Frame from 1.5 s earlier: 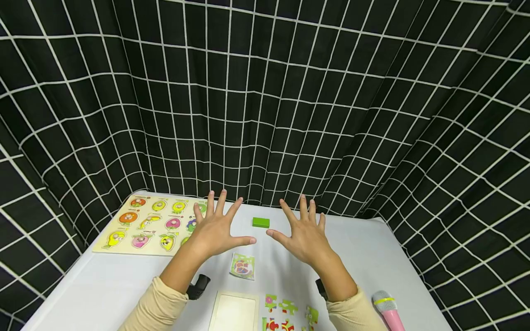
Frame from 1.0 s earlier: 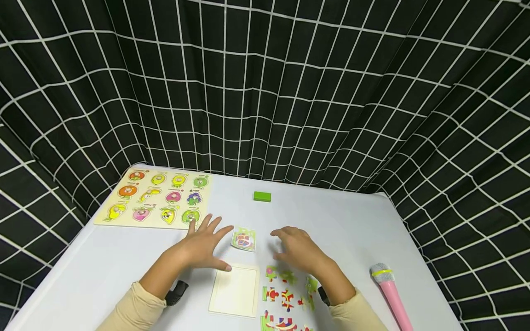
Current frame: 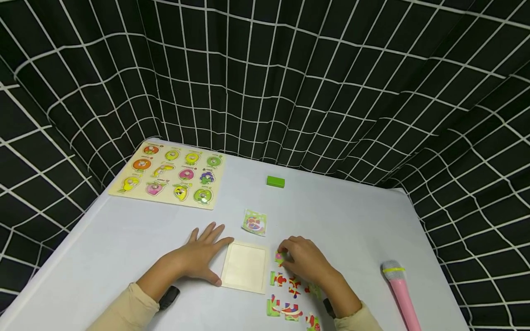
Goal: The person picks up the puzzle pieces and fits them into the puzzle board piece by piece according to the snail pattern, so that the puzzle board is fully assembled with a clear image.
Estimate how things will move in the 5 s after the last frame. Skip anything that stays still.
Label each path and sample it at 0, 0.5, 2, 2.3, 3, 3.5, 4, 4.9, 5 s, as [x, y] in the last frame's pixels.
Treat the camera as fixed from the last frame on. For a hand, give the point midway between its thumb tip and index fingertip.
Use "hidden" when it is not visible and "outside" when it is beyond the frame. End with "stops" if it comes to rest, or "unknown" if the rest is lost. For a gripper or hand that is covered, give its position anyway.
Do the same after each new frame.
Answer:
green corner puzzle piece with pink sun: [280, 259] [258, 248] [238, 249] stops
green edge puzzle piece with cloud and shell top: hidden hidden hidden [295, 263] [289, 259] [259, 252] [248, 252] stops
right hand: [286, 260] [264, 250] [280, 253] [299, 264] [295, 261] [265, 254] [254, 253] stops

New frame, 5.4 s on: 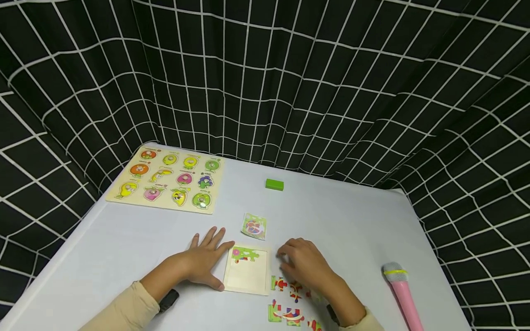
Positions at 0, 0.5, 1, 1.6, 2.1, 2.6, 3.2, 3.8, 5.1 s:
green corner puzzle piece with white lettering: [321, 277] [321, 277] [320, 276] [305, 267] [267, 260] [261, 257] stops
green edge puzzle piece with red shell section: [278, 283] [278, 283] [278, 283] [278, 283] [278, 283] [278, 283] [278, 283] [279, 283] [236, 265]
right hand: [284, 262] [323, 276] [325, 278] [310, 267] [272, 260] [266, 260] [267, 261] [282, 284] [242, 266]

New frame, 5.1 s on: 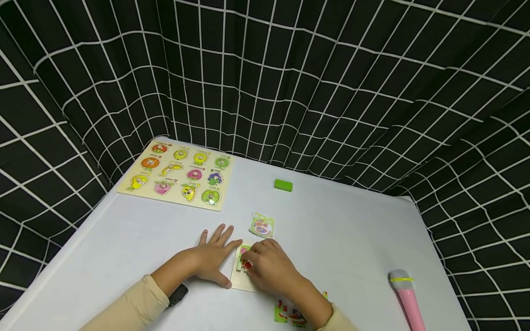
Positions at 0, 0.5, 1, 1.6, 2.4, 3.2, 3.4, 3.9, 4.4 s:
red snail shell center puzzle piece: [302, 294] [302, 294] [302, 294] [302, 294] [302, 294] [300, 287] [289, 280] [259, 267] [254, 266]
right hand: [251, 265] [249, 266] [250, 266] [250, 266] [302, 284] [306, 289] [296, 281] [267, 270] [261, 269]

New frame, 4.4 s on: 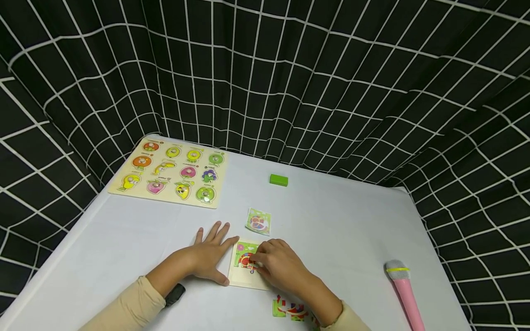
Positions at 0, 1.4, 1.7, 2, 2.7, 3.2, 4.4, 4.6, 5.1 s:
pale green edge puzzle piece with red tab: hidden [317, 290] [318, 290] [316, 287] [276, 270] [263, 265] stops
right hand: [259, 266] [321, 285] [324, 289] [322, 287] [283, 273] [270, 269] [281, 298] [284, 304] [283, 308]

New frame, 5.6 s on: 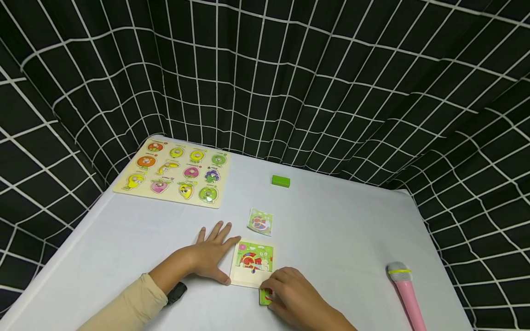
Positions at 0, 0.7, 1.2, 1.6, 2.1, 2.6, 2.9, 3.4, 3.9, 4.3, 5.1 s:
green corner puzzle piece with shell rim: [266, 296] [241, 274] stops
purple and red striped puzzle piece: [298, 312] [298, 312] [298, 312] [298, 312] [298, 312] [298, 312] [297, 308] [287, 296] [257, 272] [252, 274] [252, 276]
right hand: [270, 297] [247, 276] [246, 276] [247, 277] [283, 295] [302, 310] [300, 310] [292, 298] [264, 275] [259, 278] [263, 284]

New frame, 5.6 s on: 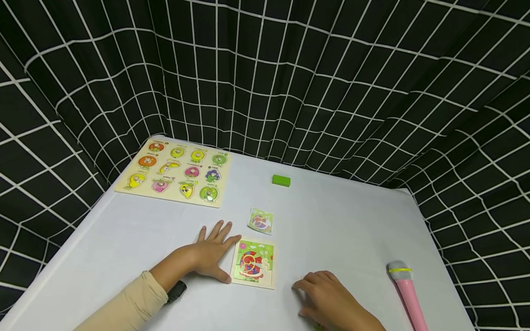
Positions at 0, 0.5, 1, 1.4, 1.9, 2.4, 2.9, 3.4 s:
green corner puzzle piece with red-orange patches: hidden [319, 322] [319, 322] [319, 321] [305, 308] [266, 276] stops
right hand: [301, 302] [324, 322] [323, 322] [321, 327] [309, 311] [272, 279] stops

